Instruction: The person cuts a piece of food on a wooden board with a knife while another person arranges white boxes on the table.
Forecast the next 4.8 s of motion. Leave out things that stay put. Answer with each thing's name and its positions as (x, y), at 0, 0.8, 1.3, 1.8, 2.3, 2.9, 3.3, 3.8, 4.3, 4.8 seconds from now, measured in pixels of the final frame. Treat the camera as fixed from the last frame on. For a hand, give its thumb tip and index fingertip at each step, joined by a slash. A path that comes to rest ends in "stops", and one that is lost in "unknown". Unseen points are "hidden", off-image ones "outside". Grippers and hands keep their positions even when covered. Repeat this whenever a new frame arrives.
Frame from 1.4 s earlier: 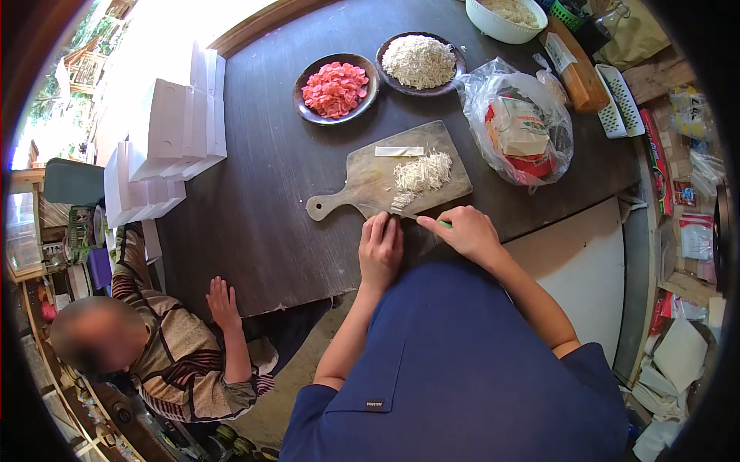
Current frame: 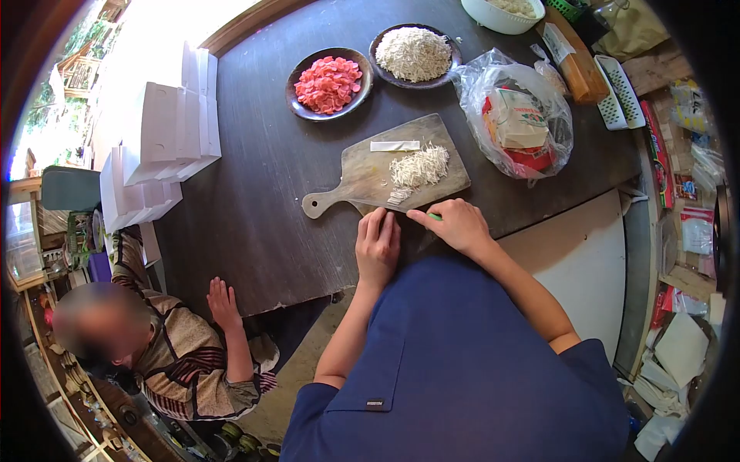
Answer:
green-handled knife: (401, 210) (404, 210) (401, 208) (400, 208) (399, 208) (403, 211) (402, 212) (417, 188) (423, 208) (414, 203)
right hand: (411, 213)/(440, 227) (412, 213)/(439, 227) (410, 212)/(439, 228) (409, 211)/(438, 225) (408, 212)/(436, 227) (412, 215)/(439, 228) (410, 215)/(440, 229) (423, 194)/(442, 214) (435, 215)/(458, 229) (422, 208)/(441, 217)

